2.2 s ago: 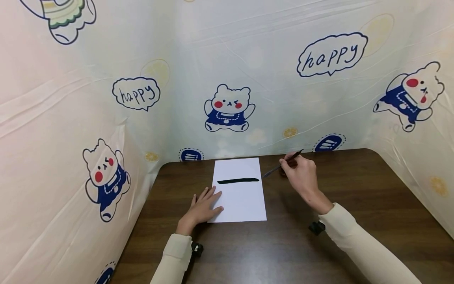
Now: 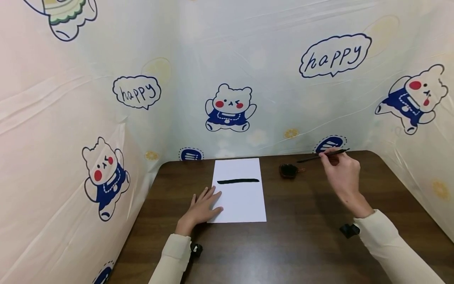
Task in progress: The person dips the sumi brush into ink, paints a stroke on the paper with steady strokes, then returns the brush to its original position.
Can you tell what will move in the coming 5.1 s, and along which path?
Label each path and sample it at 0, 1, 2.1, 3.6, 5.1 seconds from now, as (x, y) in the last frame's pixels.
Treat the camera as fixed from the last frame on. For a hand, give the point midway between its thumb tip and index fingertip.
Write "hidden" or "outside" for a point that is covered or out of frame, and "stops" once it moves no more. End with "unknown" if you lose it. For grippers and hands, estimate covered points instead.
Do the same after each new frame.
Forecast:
dark sumi brush: (323, 155) (326, 157) (311, 172) (304, 179) (302, 189)
right hand: (318, 154) (313, 156) (302, 170) (298, 185) (298, 195)

